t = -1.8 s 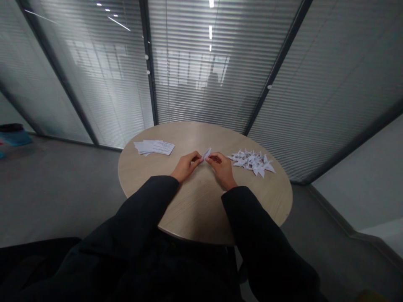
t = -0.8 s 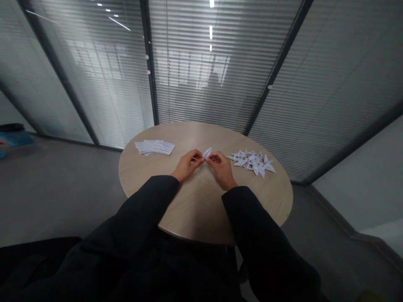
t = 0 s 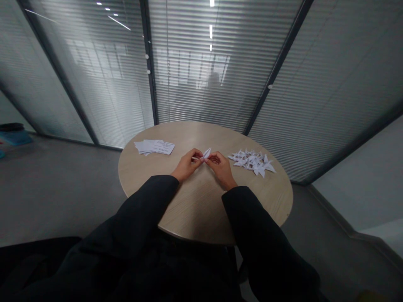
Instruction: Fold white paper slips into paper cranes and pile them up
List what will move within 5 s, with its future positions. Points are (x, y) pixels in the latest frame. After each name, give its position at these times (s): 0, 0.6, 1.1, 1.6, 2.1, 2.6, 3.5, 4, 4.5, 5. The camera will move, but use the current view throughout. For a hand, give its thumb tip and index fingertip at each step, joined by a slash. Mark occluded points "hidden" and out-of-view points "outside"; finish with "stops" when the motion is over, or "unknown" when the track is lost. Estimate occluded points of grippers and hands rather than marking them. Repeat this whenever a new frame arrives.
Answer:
partly folded white paper crane: (206, 155) (204, 156) (202, 157) (203, 161) stops
left hand: (204, 160)/(202, 157) (203, 160)/(202, 154) (205, 161)/(202, 161) (207, 164)/(203, 163) (207, 165)/(204, 163) (207, 166)/(203, 165) (206, 163)/(205, 164) (206, 164)/(204, 164) (208, 162)/(207, 167) (208, 165)/(206, 168)

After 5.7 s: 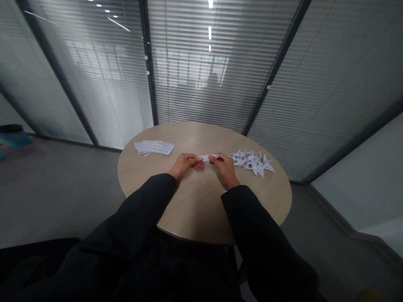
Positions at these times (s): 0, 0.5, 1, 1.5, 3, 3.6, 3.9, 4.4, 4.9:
left hand: (204, 159)/(201, 161) (206, 162)/(204, 158) (201, 155)/(199, 156) (205, 160)/(201, 161) (207, 166)/(205, 166) (207, 164)/(205, 165) (207, 164)/(205, 165) (206, 164)/(205, 164) (204, 163)/(205, 163)
right hand: (209, 156)/(211, 160) (211, 154)/(211, 156) (199, 165)/(201, 171) (199, 164)/(200, 169) (204, 159)/(208, 160) (204, 161)/(206, 158) (204, 161)/(206, 160) (205, 160)/(205, 160) (206, 161)/(202, 160)

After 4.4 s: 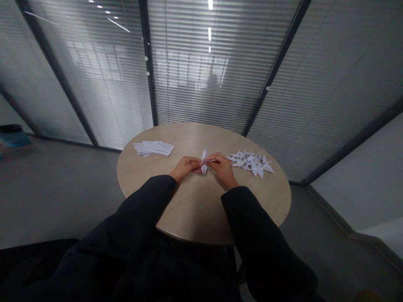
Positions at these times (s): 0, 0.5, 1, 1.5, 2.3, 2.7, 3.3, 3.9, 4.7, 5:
left hand: (206, 165)/(205, 165) (203, 163)/(205, 164) (202, 158)/(204, 161) (203, 160)/(202, 160) (204, 162)/(203, 161) (206, 165)/(204, 162) (205, 164)/(198, 156) (210, 166)/(207, 168) (210, 170)/(208, 172) (211, 169)/(207, 177)

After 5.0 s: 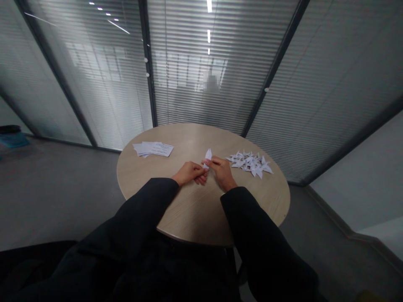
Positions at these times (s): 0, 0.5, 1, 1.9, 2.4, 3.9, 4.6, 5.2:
partly folded white paper crane: (208, 158) (202, 163) (200, 167) (201, 162) (202, 161) (205, 165) stops
left hand: (210, 170)/(206, 178) (200, 162)/(207, 168) (200, 162)/(201, 163) (202, 164)/(203, 164) (203, 163)/(203, 164) (209, 168)/(206, 174) (211, 171)/(209, 175) (210, 167)/(204, 175)
right hand: (204, 160)/(203, 165) (203, 163)/(202, 163) (198, 167)/(197, 166) (199, 167)/(205, 161) (200, 167)/(207, 162) (206, 160)/(207, 164) stops

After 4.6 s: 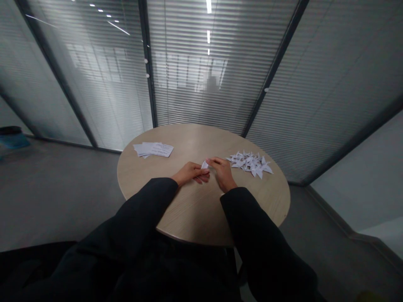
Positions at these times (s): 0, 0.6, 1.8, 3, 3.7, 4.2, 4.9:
left hand: (211, 171)/(209, 176) (210, 167)/(204, 175) (206, 162)/(208, 165) (202, 159)/(201, 160) (203, 161)/(200, 160) (204, 164)/(198, 159) (206, 166)/(199, 162)

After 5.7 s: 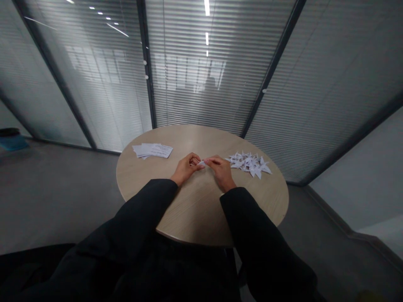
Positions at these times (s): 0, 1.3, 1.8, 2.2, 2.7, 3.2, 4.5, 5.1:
left hand: (206, 167)/(200, 162) (206, 165)/(204, 169) (207, 165)/(205, 168) (202, 158)/(201, 162) stops

